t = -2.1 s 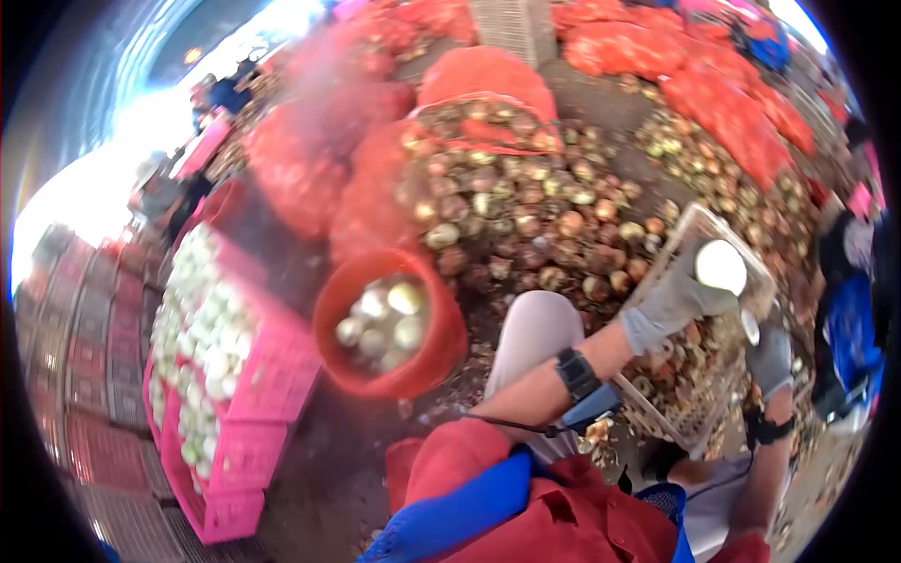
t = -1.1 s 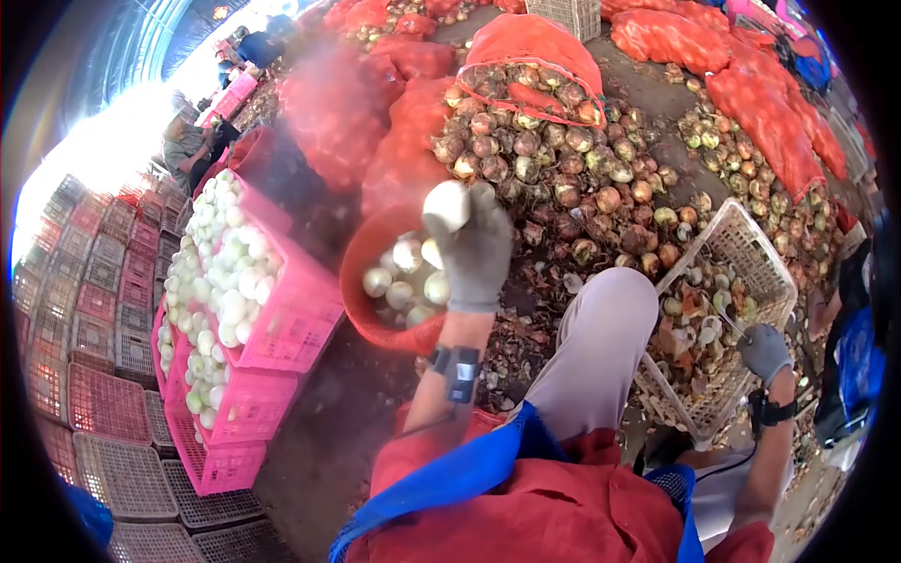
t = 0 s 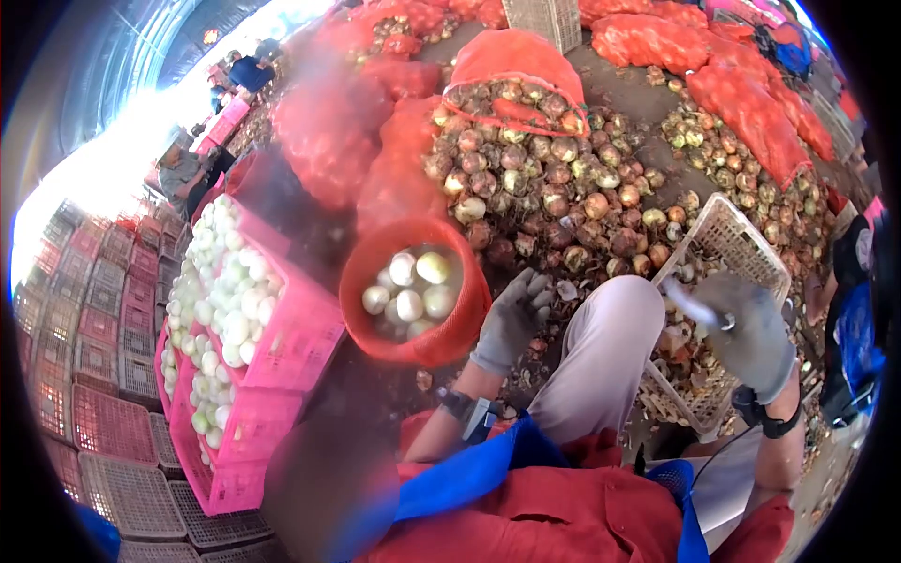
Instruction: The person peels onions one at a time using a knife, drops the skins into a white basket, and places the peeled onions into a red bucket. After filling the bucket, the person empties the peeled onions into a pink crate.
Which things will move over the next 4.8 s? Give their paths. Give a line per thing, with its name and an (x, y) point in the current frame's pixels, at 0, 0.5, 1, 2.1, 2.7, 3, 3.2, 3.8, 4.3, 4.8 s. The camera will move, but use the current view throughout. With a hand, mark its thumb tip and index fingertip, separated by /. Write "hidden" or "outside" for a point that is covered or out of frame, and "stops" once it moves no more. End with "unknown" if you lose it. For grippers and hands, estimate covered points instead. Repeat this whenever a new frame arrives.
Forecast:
curved peeling knife: (700, 308) (716, 329) (743, 331) (747, 285) (748, 296) (744, 279) (750, 276) (782, 283) (778, 282) (765, 300)
large onion: hidden hidden hidden hidden hidden (590, 231) (644, 155) (738, 248) (745, 256) (742, 265)
left hand: (516, 289)/(528, 286) (524, 305)/(535, 303) (537, 271)/(546, 273) (614, 302)/(621, 269) (594, 318)/(608, 283) (597, 227)/(578, 209) (654, 157)/(657, 142) (737, 232)/(747, 225) (755, 267)/(756, 233) (741, 243)/(746, 239)
right hand: (717, 317)/(704, 301) (735, 342)/(729, 322) (749, 334)/(741, 321) (754, 293)/(750, 279) (755, 305)/(751, 289) (748, 292)/(745, 253) (746, 282)/(750, 242) (767, 317)/(771, 287) (780, 293)/(762, 307) (762, 301)/(741, 323)

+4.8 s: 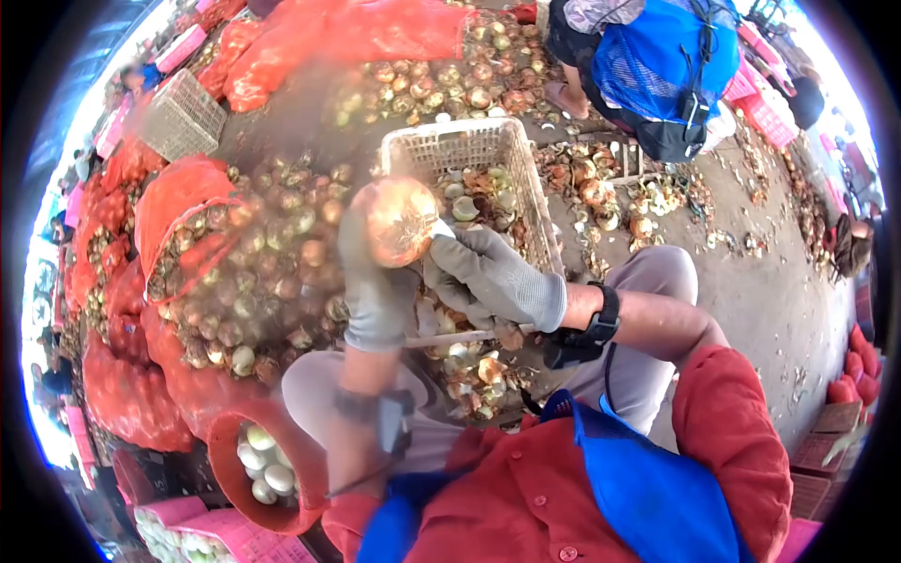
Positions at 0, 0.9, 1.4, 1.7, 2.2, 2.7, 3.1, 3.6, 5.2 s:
curved peeling knife: (442, 231) (481, 177) (514, 132) (509, 142) (429, 213) (432, 215) (473, 144) (469, 180) (485, 167)
large onion: (396, 221) (443, 235) (447, 233) (427, 242) (404, 210) (418, 210) (435, 221) (427, 221) (425, 221)
left hand: (363, 217)/(383, 188) (432, 218)/(439, 188) (441, 250)/(455, 188) (422, 247)/(435, 197) (390, 220)/(406, 188) (436, 227)/(437, 189) (440, 238)/(443, 196) (430, 240)/(424, 194) (398, 221)/(426, 191)
right hand: (436, 239)/(440, 280) (462, 212)/(456, 191) (488, 158)/(480, 181) (501, 144)/(498, 163) (457, 224)/(440, 166) (471, 248)/(441, 182) (497, 172)/(467, 139) (487, 197)/(445, 169) (493, 184)/(483, 211)

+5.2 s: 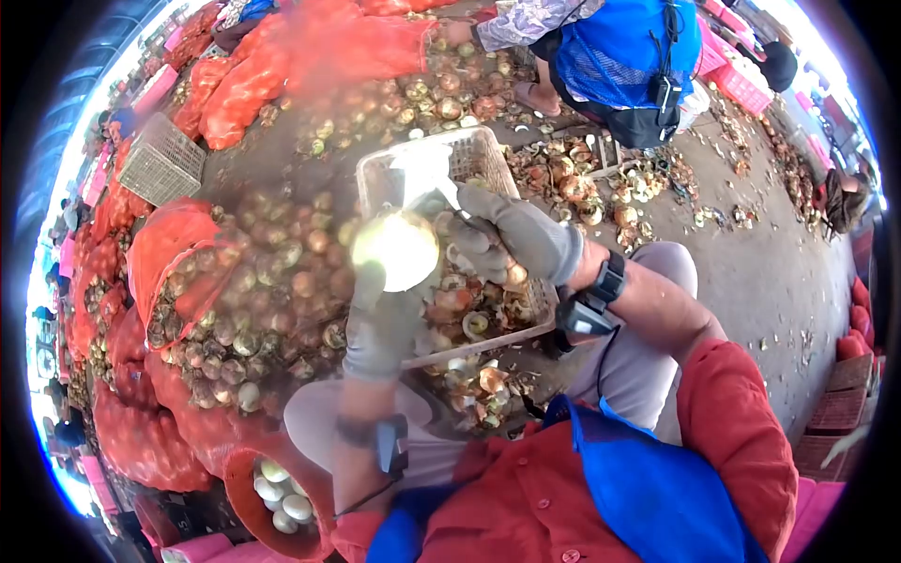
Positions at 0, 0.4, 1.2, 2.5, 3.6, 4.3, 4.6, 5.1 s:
curved peeling knife: (446, 190) (421, 237) (381, 257) (422, 200) (459, 178) (546, 67) (632, 23) (387, 235)
large onion: (396, 251) (390, 249) (408, 264) (421, 241) (391, 234) (413, 277) (380, 261) (374, 237)
left hand: (369, 256)/(395, 220) (386, 262)/(381, 221) (424, 287)/(414, 233) (426, 275)/(386, 223) (362, 251)/(378, 209) (372, 287)/(411, 240) (378, 274)/(395, 225) (407, 248)/(388, 201)
right hand: (456, 206)/(450, 235) (456, 248)/(443, 223) (459, 255)/(446, 227) (457, 237)/(427, 200) (434, 224)/(426, 201) (555, 118)/(513, 123) (572, 84)/(556, 63) (409, 250)/(399, 186)

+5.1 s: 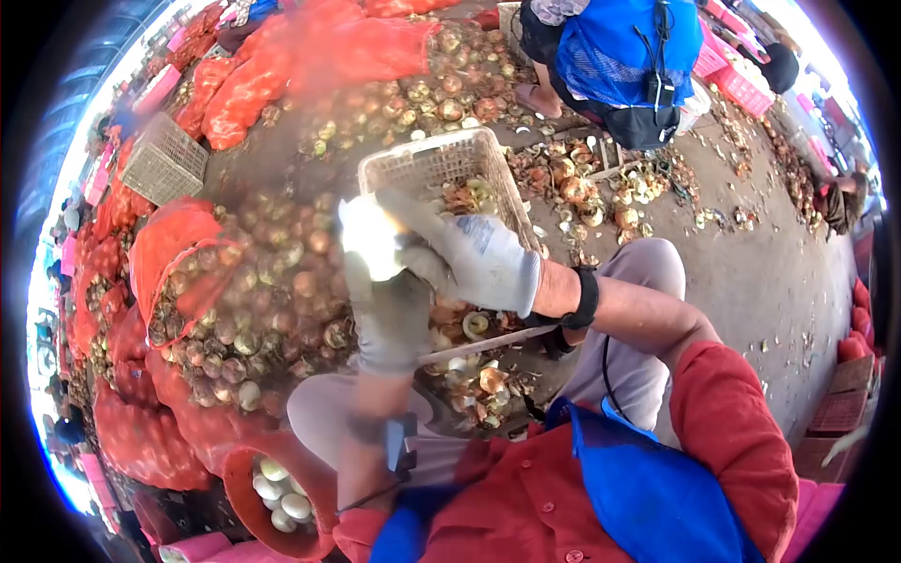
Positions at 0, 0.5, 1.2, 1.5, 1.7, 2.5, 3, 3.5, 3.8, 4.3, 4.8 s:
curved peeling knife: (387, 232) (410, 183) (388, 198) (423, 123) (502, 55) (441, 160) (452, 177) (420, 172) (393, 199) (437, 163) (417, 230)
large onion: (374, 236) (378, 248) (376, 242) (382, 242) (387, 245) (237, 425) (284, 497) stops
large onion: hidden hidden hidden hidden hidden hidden (322, 337) (345, 329) (298, 283) (422, 274) (354, 241)
left hand: (407, 245)/(388, 200) (410, 254)/(371, 219) (330, 256)/(375, 202) (359, 268)/(378, 202) (338, 279)/(370, 209) (221, 477)/(212, 433) (297, 328)/(290, 322) (350, 327)/(334, 319) (312, 294)/(287, 263) (374, 250)/(406, 217) (295, 240)/(347, 205)
right hand: (409, 247)/(399, 184) (432, 191)/(404, 195) (418, 230)/(393, 191) (457, 137)/(465, 182) (506, 74)/(508, 120) (441, 189)/(437, 192) (452, 203)/(438, 170) (427, 203)/(426, 178) (400, 224)/(386, 213) (430, 204)/(413, 194) (437, 249)/(424, 245)

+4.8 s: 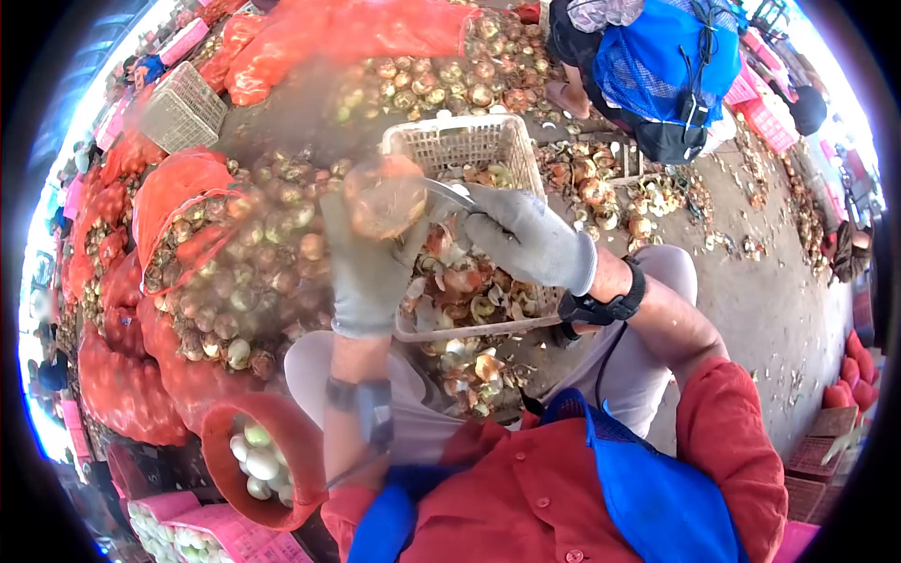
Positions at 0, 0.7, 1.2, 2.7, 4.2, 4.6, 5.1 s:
curved peeling knife: (453, 194) (440, 201) (445, 221) (530, 80) (429, 184) (461, 174) (486, 179)
large onion: (384, 197) (370, 209) (392, 209) (445, 242) (422, 213) (414, 216) (438, 240)
left hand: (324, 186)/(381, 161) (317, 203)/(368, 169) (371, 211)/(379, 173) (438, 253)/(434, 197) (418, 246)/(420, 217) (398, 241)/(409, 201) (435, 262)/(440, 206)
right hand: (471, 216)/(457, 211) (449, 227)/(454, 243) (450, 234)/(456, 262) (524, 100)/(503, 135) (464, 218)/(426, 172) (478, 192)/(467, 149) (498, 187)/(479, 163)

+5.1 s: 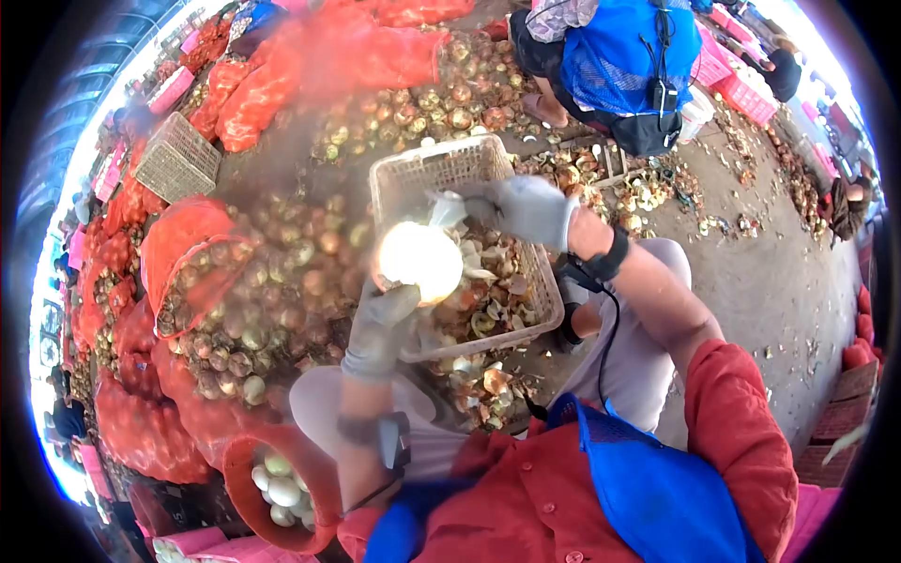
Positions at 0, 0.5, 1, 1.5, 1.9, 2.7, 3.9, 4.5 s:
curved peeling knife: (458, 200) (420, 268) (422, 242) (430, 262) (466, 201) (476, 201) (433, 225) (448, 204)
large onion: (418, 262) (425, 275) (427, 277) (448, 292) (441, 284) (395, 251) (374, 259) (387, 264)
left hand: (416, 281)/(418, 231) (426, 278)/(422, 255) (424, 277)/(424, 247) (445, 296)/(439, 271) (436, 304)/(433, 243) (373, 265)/(389, 229) (386, 277)/(359, 224) (398, 294)/(372, 225)
right hand: (468, 206)/(450, 186) (458, 267)/(427, 222) (465, 252)/(438, 208) (477, 260)/(444, 232) (483, 213)/(478, 192) (471, 221)/(464, 230) (471, 236)/(465, 228) (478, 214)/(479, 210)

